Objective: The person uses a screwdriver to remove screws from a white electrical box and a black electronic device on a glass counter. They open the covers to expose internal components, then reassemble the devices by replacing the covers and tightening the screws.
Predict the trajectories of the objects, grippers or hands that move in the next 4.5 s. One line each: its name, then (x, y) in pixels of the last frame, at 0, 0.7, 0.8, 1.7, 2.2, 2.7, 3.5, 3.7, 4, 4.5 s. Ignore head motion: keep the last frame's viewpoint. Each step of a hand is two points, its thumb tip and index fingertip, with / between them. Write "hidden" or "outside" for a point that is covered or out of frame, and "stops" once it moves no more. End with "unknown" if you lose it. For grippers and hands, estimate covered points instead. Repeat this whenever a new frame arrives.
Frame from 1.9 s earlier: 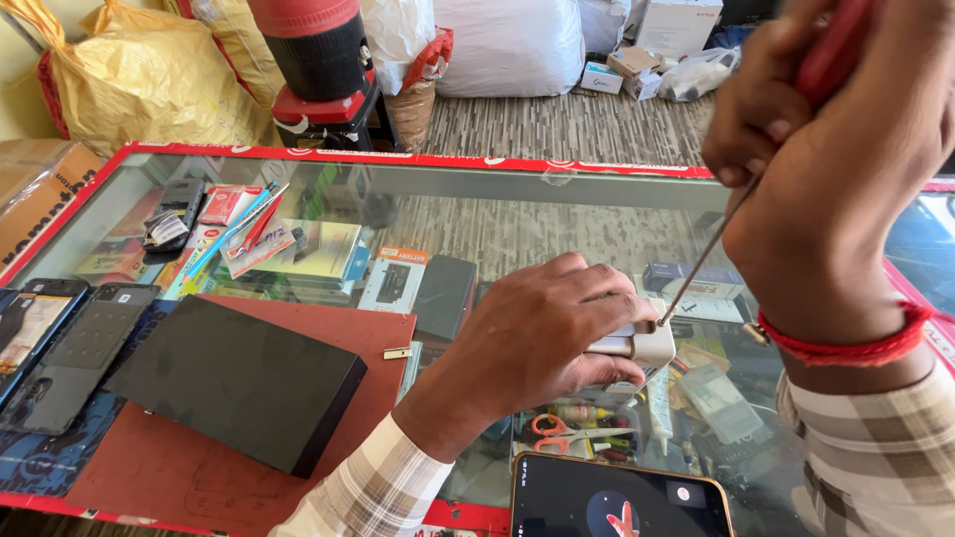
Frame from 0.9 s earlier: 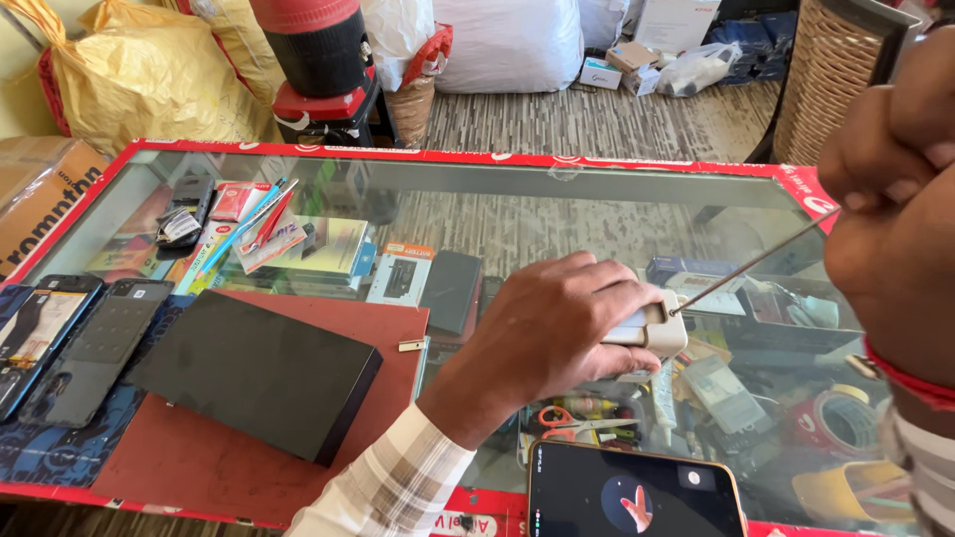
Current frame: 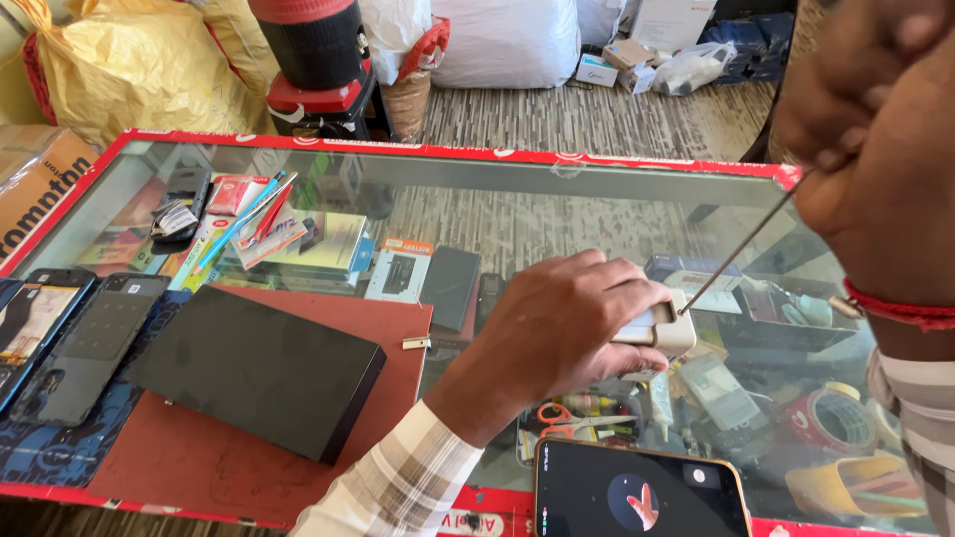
red-handled screwdriver: (791, 194) (782, 201) (779, 199) (769, 198) (781, 170) (759, 197) (786, 227) (759, 218) (786, 181) (756, 198)
right hand: (930, 11)/(905, 97) (931, 10)/(928, 99) (910, 22)/(906, 118) outside/(891, 69) outside/(879, 55) (948, 27)/(861, 63) outside (939, 19)/(929, 106) outside/(865, 72) outside/(902, 58)

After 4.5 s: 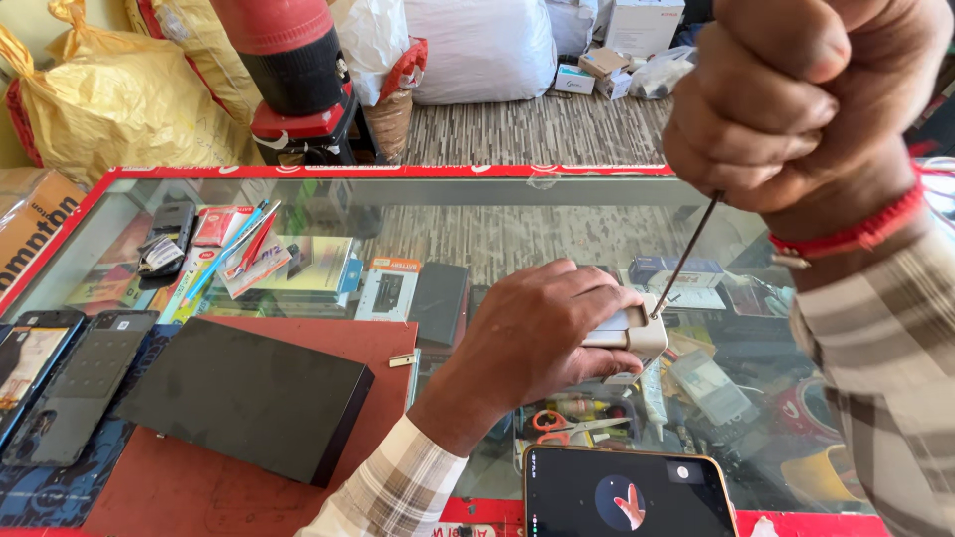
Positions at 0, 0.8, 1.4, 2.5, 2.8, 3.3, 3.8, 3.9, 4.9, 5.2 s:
red-handled screwdriver: (713, 201) (689, 189) (735, 205) (726, 212) (736, 223) (754, 195) (687, 233) (665, 254) (669, 237) (662, 253)
white electrical box: (627, 331) (628, 334) (629, 333) (630, 333) (628, 333) (611, 328) (545, 228) (539, 225) (566, 216) (549, 218)
left hand: (639, 379)/(637, 298) (639, 380)/(637, 300) (640, 378)/(637, 299) (640, 382)/(638, 301) (639, 380)/(636, 299) (615, 359)/(610, 286) (503, 207)/(499, 181) (492, 208)/(483, 178) (601, 293)/(475, 152) (587, 267)/(476, 154)
right hand: outside/(829, 67) outside/(705, 37) (779, 28)/(790, 103) outside/(833, 101) (879, 11)/(842, 105) outside/(854, 38) (605, 289)/(634, 155) (587, 315)/(598, 175) (602, 265)/(647, 206) (600, 281)/(617, 219)

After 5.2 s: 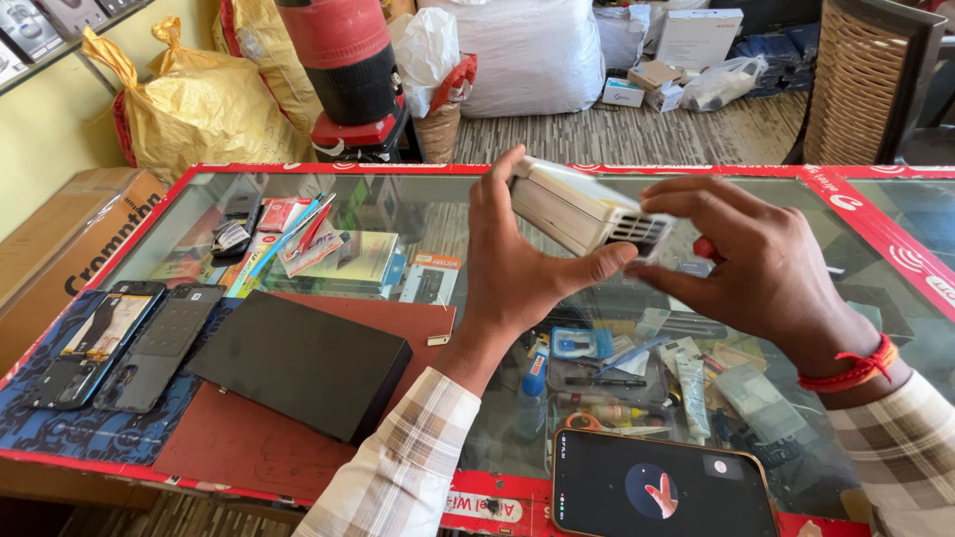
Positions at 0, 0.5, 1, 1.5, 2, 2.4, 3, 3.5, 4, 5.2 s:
red-handled screwdriver: (706, 249) (724, 236) (693, 256) (720, 253) (696, 265) (682, 254) (662, 260) (773, 268) (678, 239) (671, 247)
white electrical box: (589, 212) hidden (591, 218) hidden hidden (690, 264) (606, 196) (588, 235) (536, 221) (519, 253)
left hand: (626, 260)/(520, 149) (636, 348)/(593, 172) (646, 288)/(532, 151) (631, 300)/(540, 156) (633, 321)/(574, 179) (621, 318)/(576, 180) (610, 263)/(549, 176) (615, 295)/(551, 209) (596, 259)/(518, 196) (568, 294)/(503, 204)
right hand: (639, 277)/(659, 214) (655, 306)/(665, 171) (633, 286)/(660, 234) (645, 294)/(665, 213) (634, 331)/(629, 194) (625, 309)/(624, 206) (620, 282)/(620, 203) (633, 270)/(620, 215) (635, 258)/(634, 200) (632, 248)/(639, 244)

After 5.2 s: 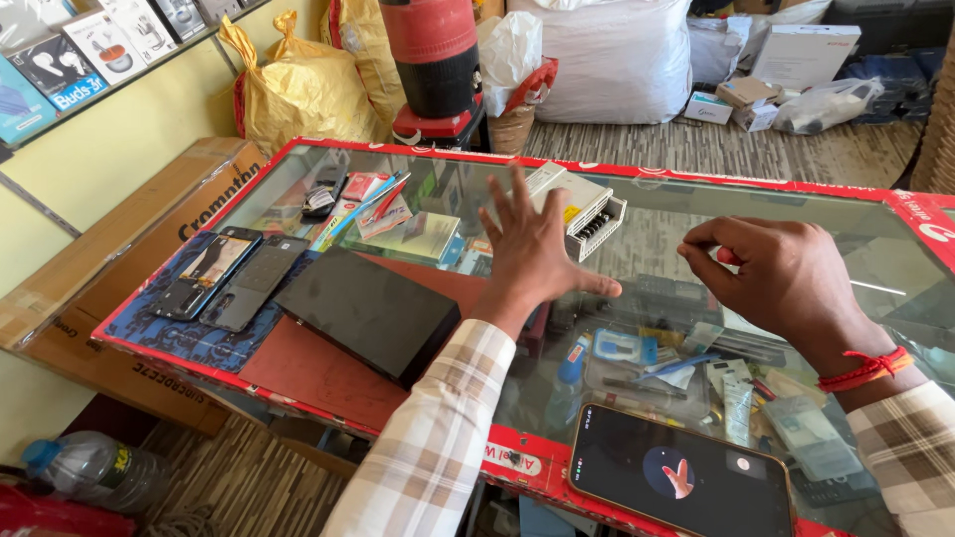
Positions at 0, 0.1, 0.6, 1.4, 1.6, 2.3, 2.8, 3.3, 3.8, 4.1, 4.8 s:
red-handled screwdriver: (728, 255) (729, 256) (742, 230) (745, 251) (751, 249) (764, 235) (786, 224) (777, 235) (780, 250) (756, 286) (754, 281)
black network switch: (367, 313) (367, 313) (367, 313) (367, 313) (367, 313) (411, 316) (569, 182) (578, 212) (599, 214) (601, 209) (614, 209)
left hand: (617, 293)/(564, 199) (605, 295)/(583, 226) (628, 201)/(622, 186) (457, 367)/(450, 345) (366, 317)/(426, 252) (378, 355)/(430, 262) (550, 233)/(574, 164) (544, 207)/(585, 202) (592, 213)/(583, 209) (603, 217)/(575, 205) (588, 216)/(578, 200)
right hand: (687, 252)/(694, 249) (686, 253)/(694, 249) (721, 230)/(720, 216) (701, 253)/(731, 251) (696, 258)/(712, 217) (712, 226)/(733, 211) (744, 207)/(762, 207) (736, 219)/(746, 215) (723, 244)/(743, 226) (680, 319)/(708, 254) (695, 288)/(719, 244)

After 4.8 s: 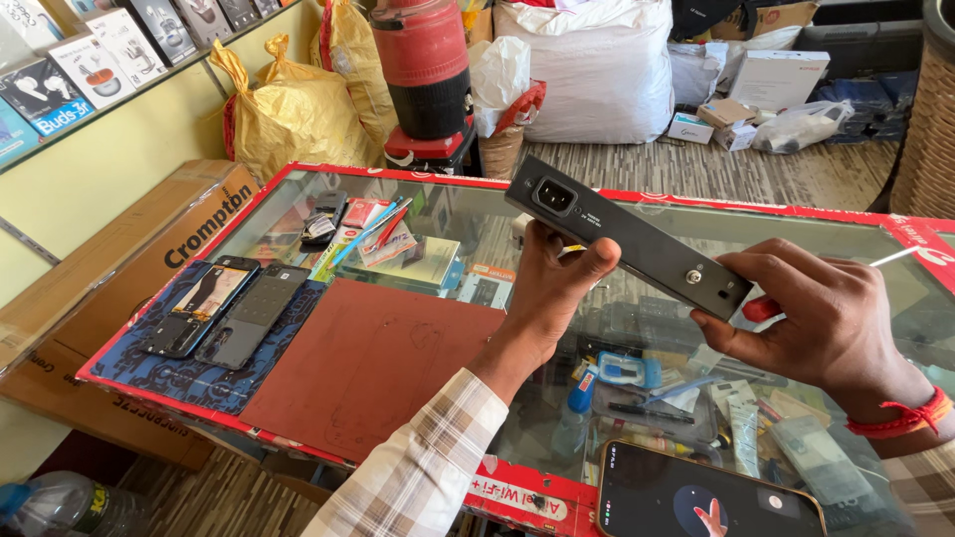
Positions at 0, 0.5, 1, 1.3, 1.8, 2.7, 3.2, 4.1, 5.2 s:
red-handled screwdriver: (766, 307) (867, 252) (897, 233) hidden hidden (918, 224) (874, 247) (853, 263) (933, 182)
black network switch: (628, 239) (700, 227) (714, 257) (732, 262) (734, 265) (718, 270) (705, 300) (702, 321) (716, 320)
left hand: (599, 244)/(582, 225) (531, 201)/(595, 223) (556, 212)/(622, 277) (582, 223)/(632, 297) (581, 227)/(628, 305) (645, 306)/(644, 285) (646, 340)/(648, 297) (641, 364)/(656, 306) (666, 408)/(691, 301)
right hand: (705, 313)/(728, 270) (801, 253)/(823, 202) (835, 199)/(812, 210) (867, 184)/(834, 216) (871, 180)/(836, 223) (839, 224)/(826, 195) (812, 261)/(793, 224) (797, 281)/(777, 249) outside

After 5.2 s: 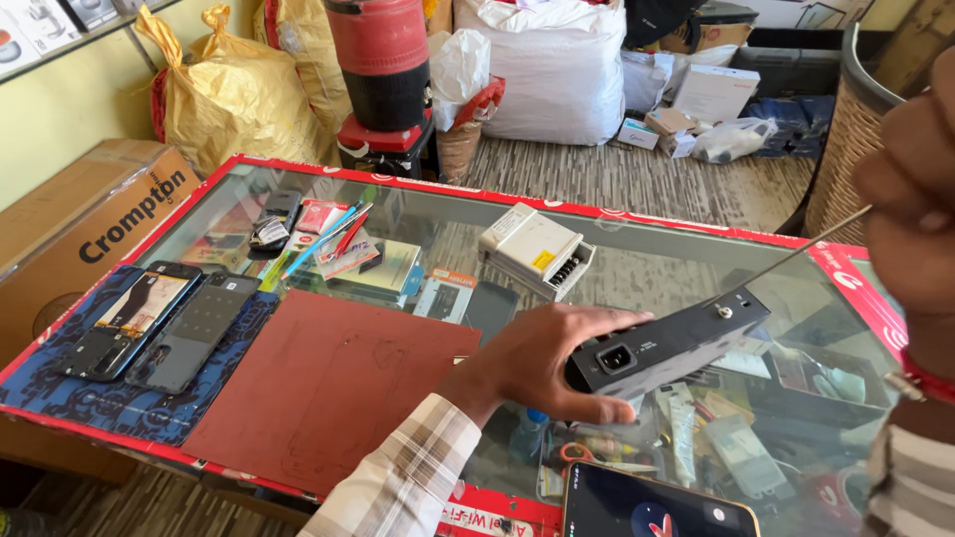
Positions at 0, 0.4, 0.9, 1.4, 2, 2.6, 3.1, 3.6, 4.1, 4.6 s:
red-handled screwdriver: (854, 218) (747, 263) (735, 266) (723, 269) (696, 274) (682, 261) (696, 264) (721, 261) (715, 225) (703, 260)
black network switch: (671, 345) (676, 345) (674, 343) (673, 343) (659, 349) (650, 351) (655, 349) (677, 341) (669, 343) (664, 347)
left hand: (621, 422)/(645, 317) (617, 412)/(657, 319) (608, 406)/(655, 317) (607, 409)/(653, 319) (600, 402)/(644, 324) (598, 402)/(639, 325) (598, 400)/(638, 323) (609, 407)/(649, 326) stops
right hand: outside (889, 73)/(867, 194) (874, 82)/(849, 200) (852, 77)/(810, 185) (840, 86)/(784, 213) (792, 96)/(730, 183) (855, 72)/(772, 169) (822, 92)/(826, 165) (826, 92)/(766, 166) (830, 89)/(770, 173)

